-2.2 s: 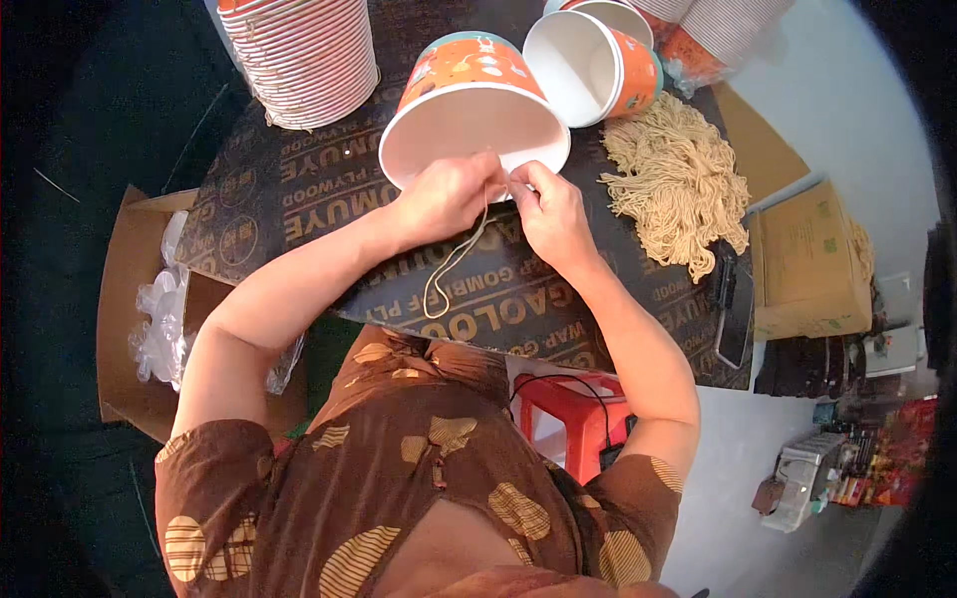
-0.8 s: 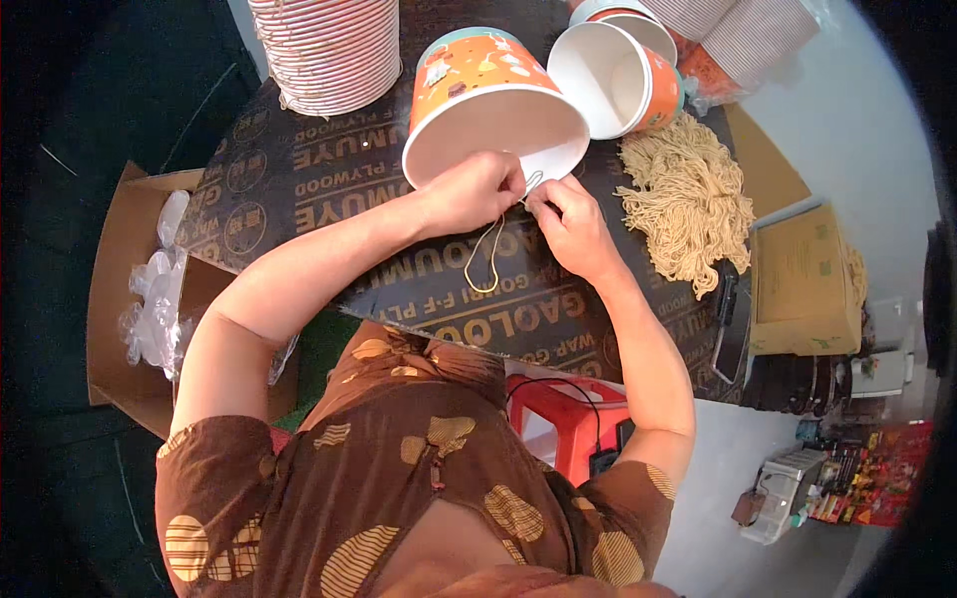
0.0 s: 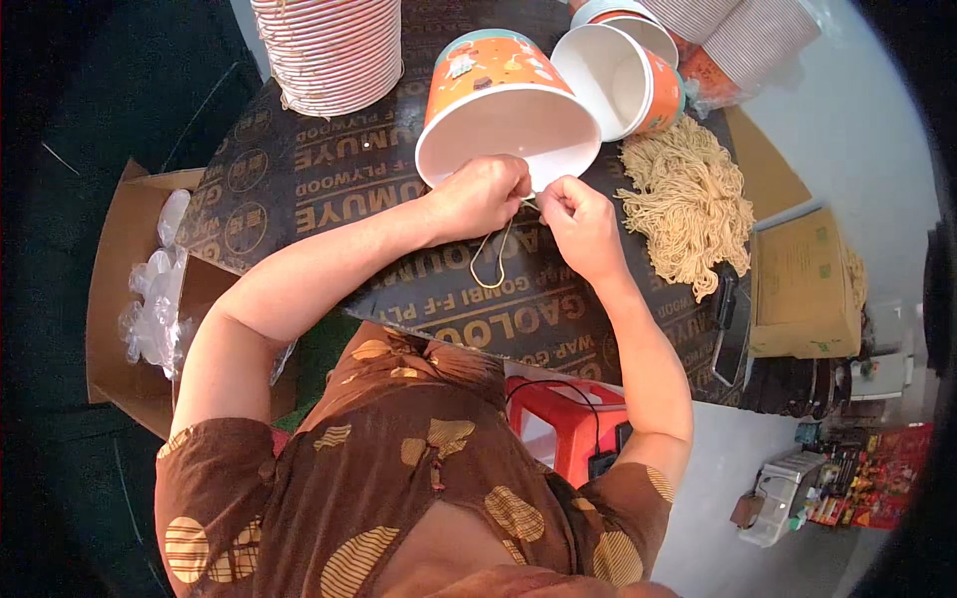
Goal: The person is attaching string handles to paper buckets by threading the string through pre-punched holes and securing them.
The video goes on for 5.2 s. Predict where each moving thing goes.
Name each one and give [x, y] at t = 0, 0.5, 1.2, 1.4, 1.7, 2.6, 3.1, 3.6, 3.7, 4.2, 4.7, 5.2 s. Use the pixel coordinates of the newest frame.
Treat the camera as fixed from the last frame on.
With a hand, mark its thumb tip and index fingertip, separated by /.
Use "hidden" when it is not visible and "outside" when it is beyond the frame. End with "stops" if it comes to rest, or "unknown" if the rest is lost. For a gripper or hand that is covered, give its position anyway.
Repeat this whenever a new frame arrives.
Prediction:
beige string: [490, 263] [502, 261] [503, 249] [510, 253] [526, 255] stops
right hand: [544, 197]/[546, 199] [553, 200]/[547, 211] [546, 204]/[551, 198] [549, 202]/[561, 202] [553, 205]/[559, 196] [531, 213]/[533, 196] [534, 198]/[548, 194] [540, 194]/[543, 192] [539, 195]/[544, 193] [538, 196]/[543, 194] [529, 206]/[530, 195] [531, 205]/[532, 195]

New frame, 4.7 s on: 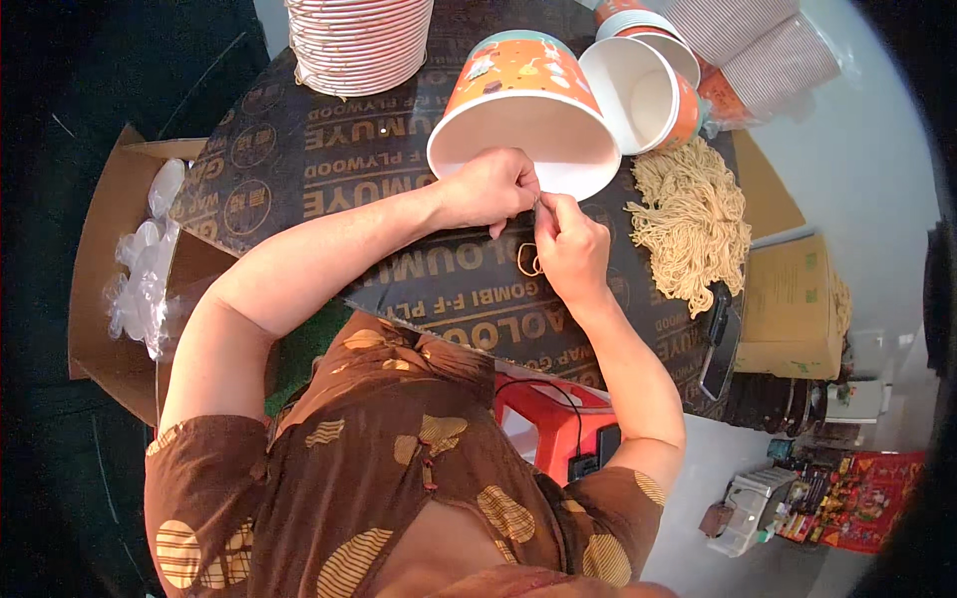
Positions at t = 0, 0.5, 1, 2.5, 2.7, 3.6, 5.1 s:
orange patterned paper bucket: [523, 112] [526, 112] [528, 113] [526, 110] [547, 103] [530, 60] [534, 71]
beige string: [529, 259] [530, 258] [534, 257] [532, 261] [530, 271] [552, 220] [506, 167]
left hand: [531, 198]/[527, 202] [534, 198]/[527, 205] [528, 202]/[525, 203] [520, 202]/[519, 183] [592, 202]/[665, 177] [490, 94]/[508, 119] [507, 124]/[522, 163]
right hand: [541, 209]/[544, 199] [543, 209]/[545, 198] [546, 203]/[543, 206] [543, 223]/[543, 220] [538, 229]/[542, 207] [558, 211]/[558, 205] [639, 185]/[633, 175]

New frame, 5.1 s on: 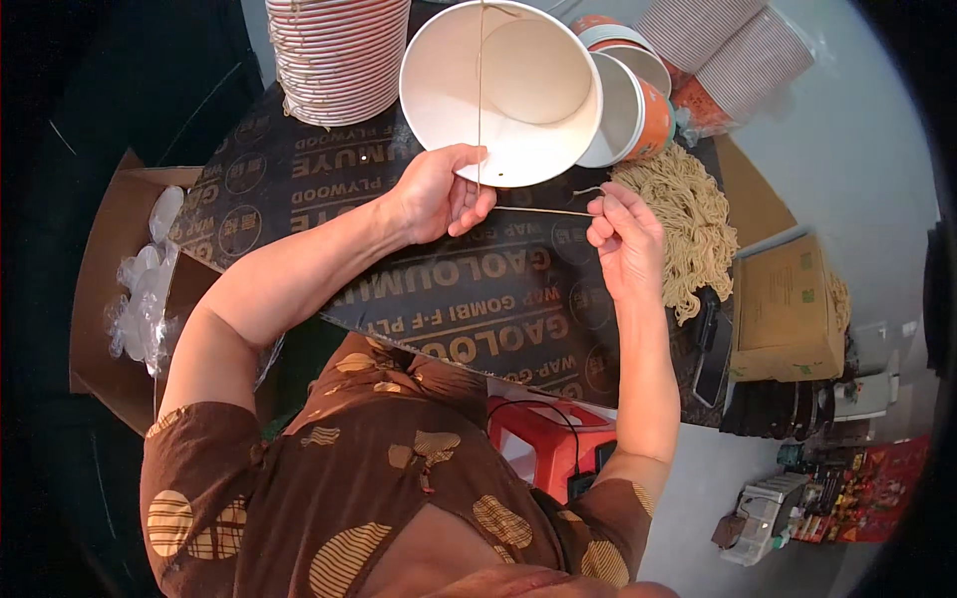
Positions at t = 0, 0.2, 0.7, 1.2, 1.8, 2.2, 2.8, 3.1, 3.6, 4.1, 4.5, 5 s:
orange patterned paper bucket: [502, 93] [491, 84] [508, 91] [534, 117] [533, 119] [533, 119] [537, 120] [539, 119] [548, 108] [567, 116] [553, 124] [484, 137]
beige string: [481, 187] [472, 178] [476, 204] [488, 215] [488, 217] [487, 217] [491, 203] [492, 187] [505, 156] [506, 218] [528, 238] [507, 261]
left hand: [479, 145]/[496, 182] [472, 136]/[492, 171] [486, 138]/[526, 212] [505, 169]/[551, 242] [508, 170]/[545, 243] [508, 172]/[544, 242] [508, 165]/[553, 234] [505, 164]/[542, 219] [504, 162]/[523, 213] [527, 187]/[524, 238] [538, 266]/[515, 282] [504, 220]/[502, 222]
right hand: [612, 196]/[607, 186] [615, 196]/[611, 188] [595, 210]/[598, 212] [554, 236]/[565, 238] [555, 235]/[564, 238] [551, 233]/[562, 238] [559, 225]/[570, 220] [554, 218]/[553, 213] [560, 218]/[546, 215] [558, 213]/[552, 218] [563, 207]/[556, 222] [529, 219]/[526, 235]

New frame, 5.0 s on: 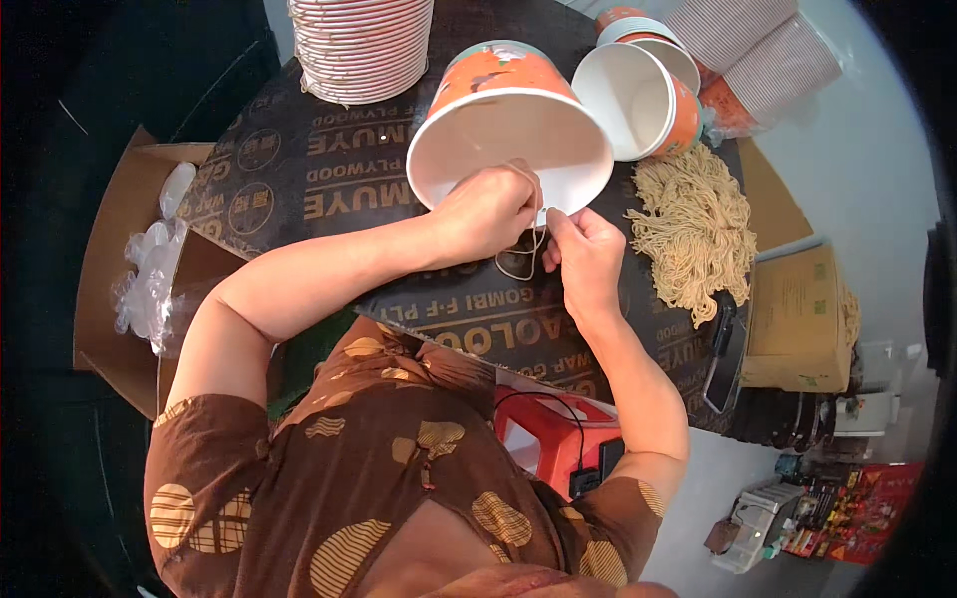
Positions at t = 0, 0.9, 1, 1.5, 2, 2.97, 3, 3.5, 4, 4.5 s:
orange patterned paper bucket: [508, 123] [507, 129] [508, 130] [512, 131] [514, 133] [515, 132] [514, 132] [529, 137] [534, 148] [538, 157]
beige string: [526, 251] [521, 238] [524, 239] [534, 213] [535, 235] [521, 194] [520, 195] [523, 192] [523, 205] [520, 228]
left hand: [525, 209]/[523, 211] [530, 213]/[525, 223] [532, 210]/[524, 223] [531, 208]/[538, 204] [533, 210]/[522, 216] [544, 205]/[534, 213] [546, 205]/[536, 212] [557, 205]/[554, 213] [550, 222]/[547, 223] [546, 251]/[547, 255]
right hand: [551, 210]/[547, 226] [547, 210]/[541, 224] [546, 213]/[539, 227] [543, 219]/[539, 232] [539, 226]/[540, 246] [557, 241]/[564, 243] [559, 240]/[565, 242] [548, 250]/[558, 254] [556, 254]/[563, 251] [557, 250]/[561, 252]

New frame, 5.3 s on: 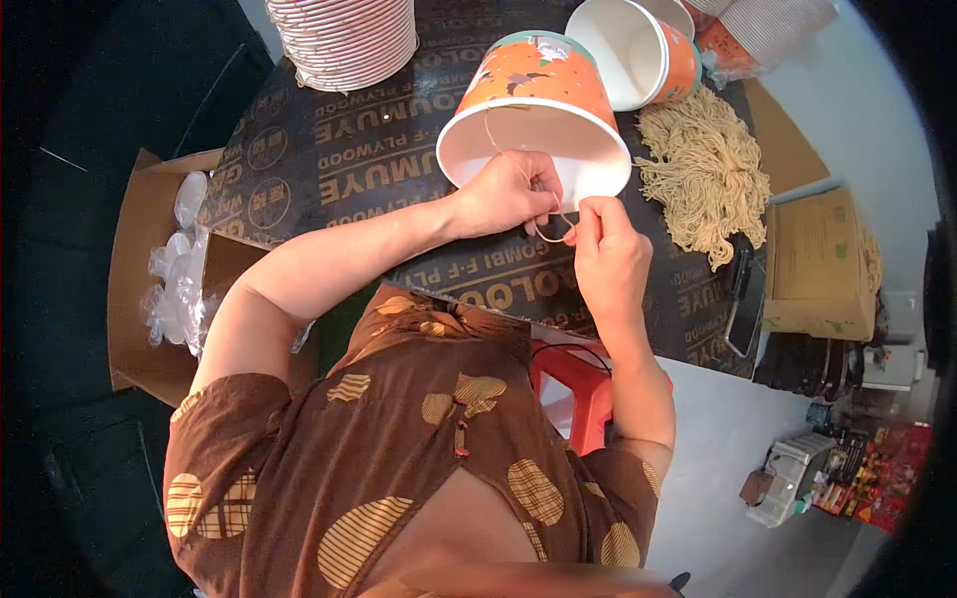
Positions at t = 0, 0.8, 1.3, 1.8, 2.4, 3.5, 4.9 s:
orange patterned paper bucket: [535, 118] [539, 117] [527, 114] [519, 119] [513, 134] [531, 131] [523, 127]
beige string: [538, 194] [529, 188] [534, 207] [514, 193] [516, 215] [513, 199] [518, 203]
left hand: [552, 204]/[555, 203] [550, 207]/[551, 204] [548, 207]/[545, 205] [530, 213]/[540, 209] [519, 213]/[519, 207] [509, 201]/[499, 204] [526, 227]/[529, 223]
right hand: [580, 209]/[582, 207] [567, 212]/[574, 209] [563, 215]/[567, 209] [562, 212]/[565, 196] [548, 225]/[551, 204] [555, 243]/[557, 241] [539, 244]/[539, 241]

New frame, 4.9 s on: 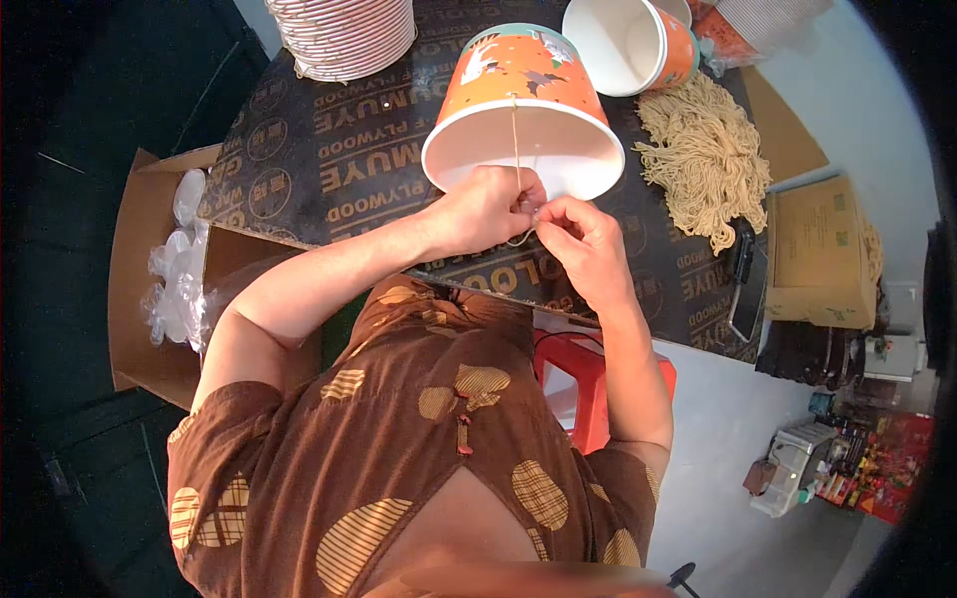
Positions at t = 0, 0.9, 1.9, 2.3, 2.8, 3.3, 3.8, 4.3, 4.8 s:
beige string: [520, 187] [510, 174] [502, 177] stops
right hand: [542, 227]/[542, 225] [547, 212]/[550, 205] [546, 209]/[549, 191] [543, 211]/[545, 192] [548, 206]/[542, 188] [538, 210]/[543, 204] [542, 217]/[550, 206] [542, 210]/[551, 199] [538, 214]/[544, 201]

